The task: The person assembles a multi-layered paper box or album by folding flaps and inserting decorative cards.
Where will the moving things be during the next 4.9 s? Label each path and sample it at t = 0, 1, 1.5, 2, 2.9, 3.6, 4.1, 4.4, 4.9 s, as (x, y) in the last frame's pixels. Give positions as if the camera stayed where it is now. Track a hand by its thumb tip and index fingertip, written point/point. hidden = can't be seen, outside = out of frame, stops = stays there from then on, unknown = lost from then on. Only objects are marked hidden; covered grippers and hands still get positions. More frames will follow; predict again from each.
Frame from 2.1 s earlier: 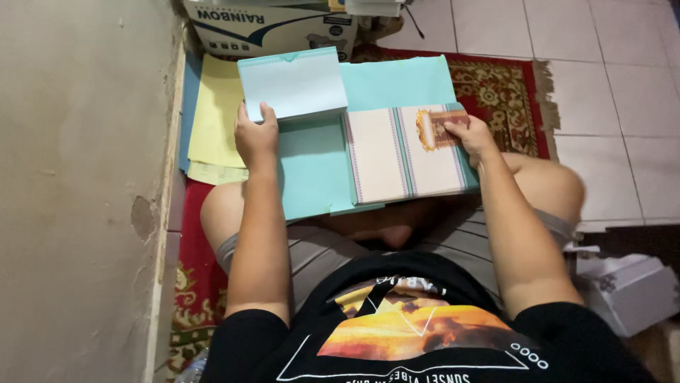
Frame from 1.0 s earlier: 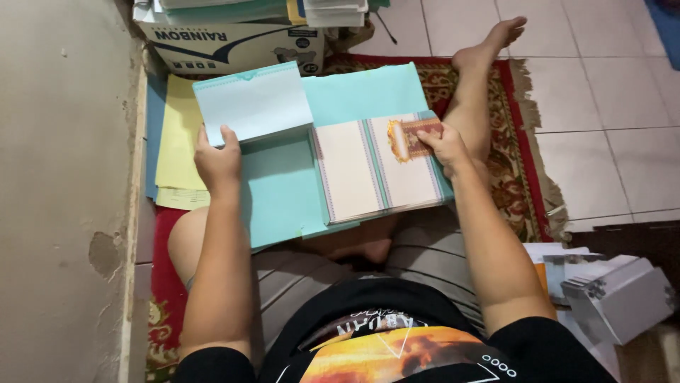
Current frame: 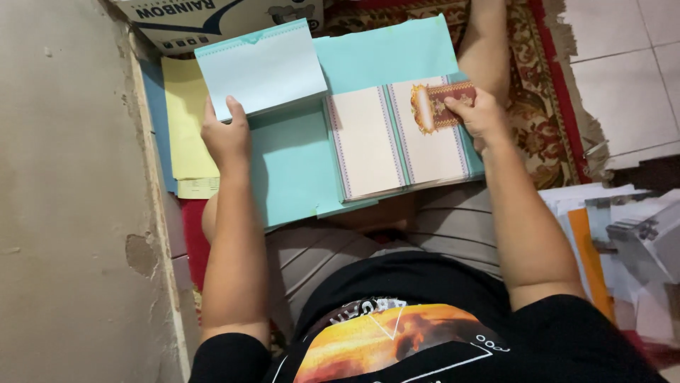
stack of unfolded patterned cards: (404, 138) (420, 144) (444, 139) (445, 145) (350, 155) stops
patterned card with pale blue back: hidden hidden hidden hidden (414, 145) (412, 152) (402, 147) (397, 146) (395, 145)
left hand: (229, 98)/(212, 94) (368, 147)/(328, 123) (379, 157)/(364, 141) (378, 163)/(356, 137) (424, 147)/(428, 121) (440, 130)/(443, 97) (453, 141)/(440, 101) (450, 139)/(438, 98) (446, 138)/(436, 96)
right hand: (440, 100)/(450, 95) (486, 107)/(498, 88) (525, 131)/(541, 113) (521, 133)/(577, 83) (464, 138)/(466, 118) (470, 164)/(453, 148) (455, 133)/(446, 99) (458, 146)/(454, 112) (457, 160)/(455, 126)

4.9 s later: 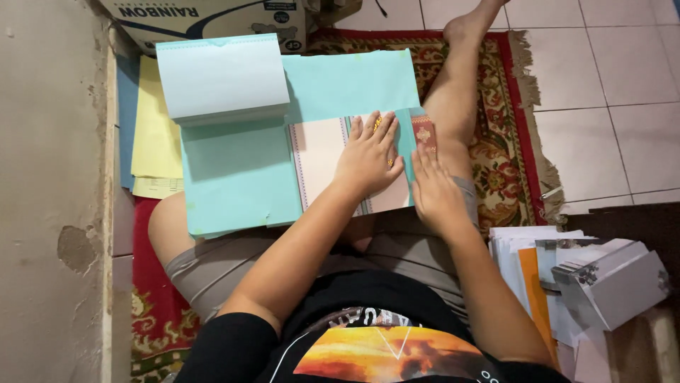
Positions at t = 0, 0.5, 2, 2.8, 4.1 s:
right hand: (413, 184)/(413, 153) (406, 145)/(403, 114) (404, 171)/(410, 140) (408, 188)/(412, 156) (407, 170)/(410, 138)

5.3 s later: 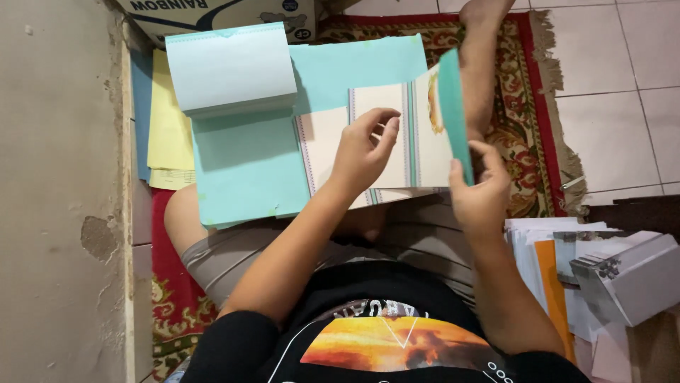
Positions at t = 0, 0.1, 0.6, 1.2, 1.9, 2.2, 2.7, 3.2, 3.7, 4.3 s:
patterned card with pale blue back: (412, 133) (393, 137) (368, 152) (371, 153) (370, 154) (371, 153) (369, 154) stops
left hand: (398, 121)/(400, 113) (393, 118)/(395, 116) (347, 151)/(313, 106) (376, 141)/(374, 110) (372, 139)/(369, 106) (373, 140)/(369, 108) (374, 140)/(364, 107) (352, 146)/(335, 117) (352, 138)/(328, 109) (364, 167)/(342, 136)
right hand: (453, 164)/(469, 144) (421, 171)/(427, 152) (388, 212)/(379, 159) (383, 169)/(383, 132) (385, 171)/(385, 137) (381, 151)/(381, 118) (383, 171)/(386, 137) (378, 164)/(382, 130) (382, 176)/(387, 143) (378, 173)/(385, 138)

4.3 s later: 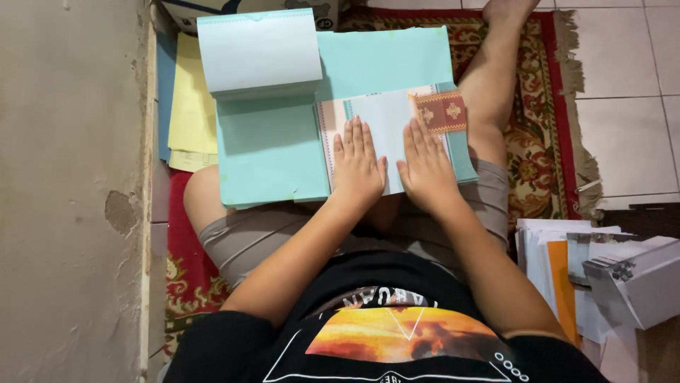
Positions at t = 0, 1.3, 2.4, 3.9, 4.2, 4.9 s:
patterned card with pale blue back: (388, 143) (359, 131) (264, 53) (257, 47) stops
left hand: (386, 157)/(365, 126) (269, 145)/(273, 125) (257, 89)/(217, 70) (429, 121)/(456, 97) (429, 121)/(449, 102) (436, 130)/(429, 94)
right hand: (398, 164)/(407, 130) (399, 130)/(398, 118) (290, 91)/(312, 38) (456, 171)/(467, 135) (454, 172)/(472, 134) (448, 142)/(439, 108)

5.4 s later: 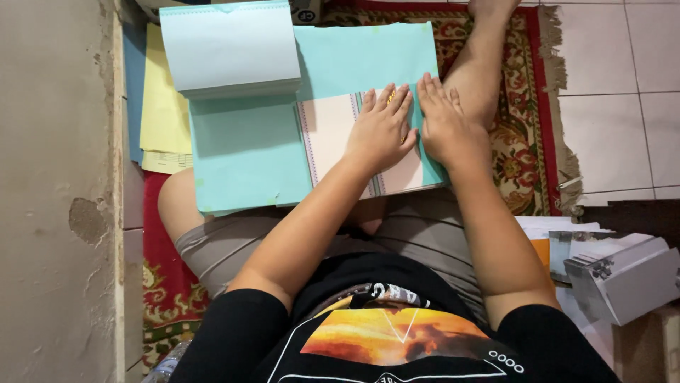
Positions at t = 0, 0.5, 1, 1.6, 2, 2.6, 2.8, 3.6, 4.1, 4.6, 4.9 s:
patterned card with pale blue back: (367, 143) (366, 142) (365, 141) (367, 141) (370, 142) (381, 141) (378, 145) (378, 146) (377, 147) (376, 147) (370, 144)
left hand: (416, 133)/(411, 95) (414, 130)/(409, 95) (414, 125)/(409, 91) (415, 124)/(410, 90) (412, 124)/(410, 93) (384, 119)/(373, 111) (360, 135)/(332, 105) (384, 129)/(381, 98) (381, 130)/(378, 97) (380, 129)/(373, 96) (364, 169)/(345, 137)
right hand: (429, 120)/(420, 81) (427, 126)/(420, 89) (435, 158)/(424, 121) (439, 189)/(436, 153) (433, 171)/(446, 147) (387, 198)/(387, 168) (387, 209)/(391, 158) (390, 154)/(394, 119) (384, 127)/(386, 92) (387, 149)/(389, 115) (380, 134)/(384, 99)

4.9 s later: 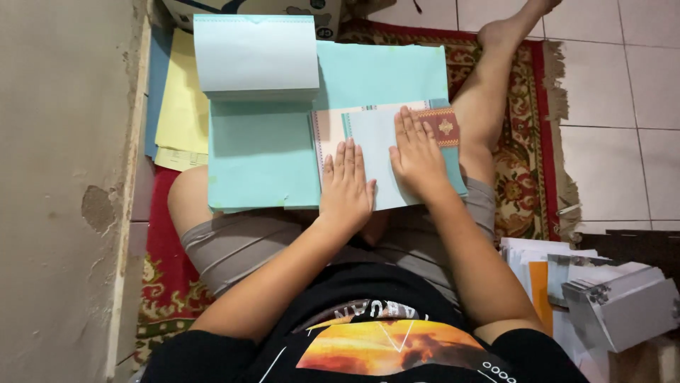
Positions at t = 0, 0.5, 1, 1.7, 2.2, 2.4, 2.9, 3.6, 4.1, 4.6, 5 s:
patterned card with pale blue back: (380, 157) (384, 157) (386, 157) (382, 156) (389, 153) (398, 182) (347, 140) (266, 59) stops
left hand: (374, 180)/(358, 149) (375, 147)/(353, 116) (374, 144)/(353, 113) (388, 200)/(368, 152) (366, 193)/(383, 183) (356, 193)/(379, 194) (311, 167)/(278, 151) (234, 70)/(200, 38) (410, 151)/(420, 133) (415, 161)/(428, 137) (420, 159)/(452, 135)
right hand: (391, 149)/(397, 116) (395, 159)/(401, 126) (399, 184)/(406, 150) (385, 130)/(394, 100) (448, 119)/(441, 102) (435, 153)/(426, 142) (388, 169)/(407, 137) (388, 160)/(390, 137) (449, 162)/(461, 145) (448, 179)/(460, 161) (447, 184)/(456, 163)

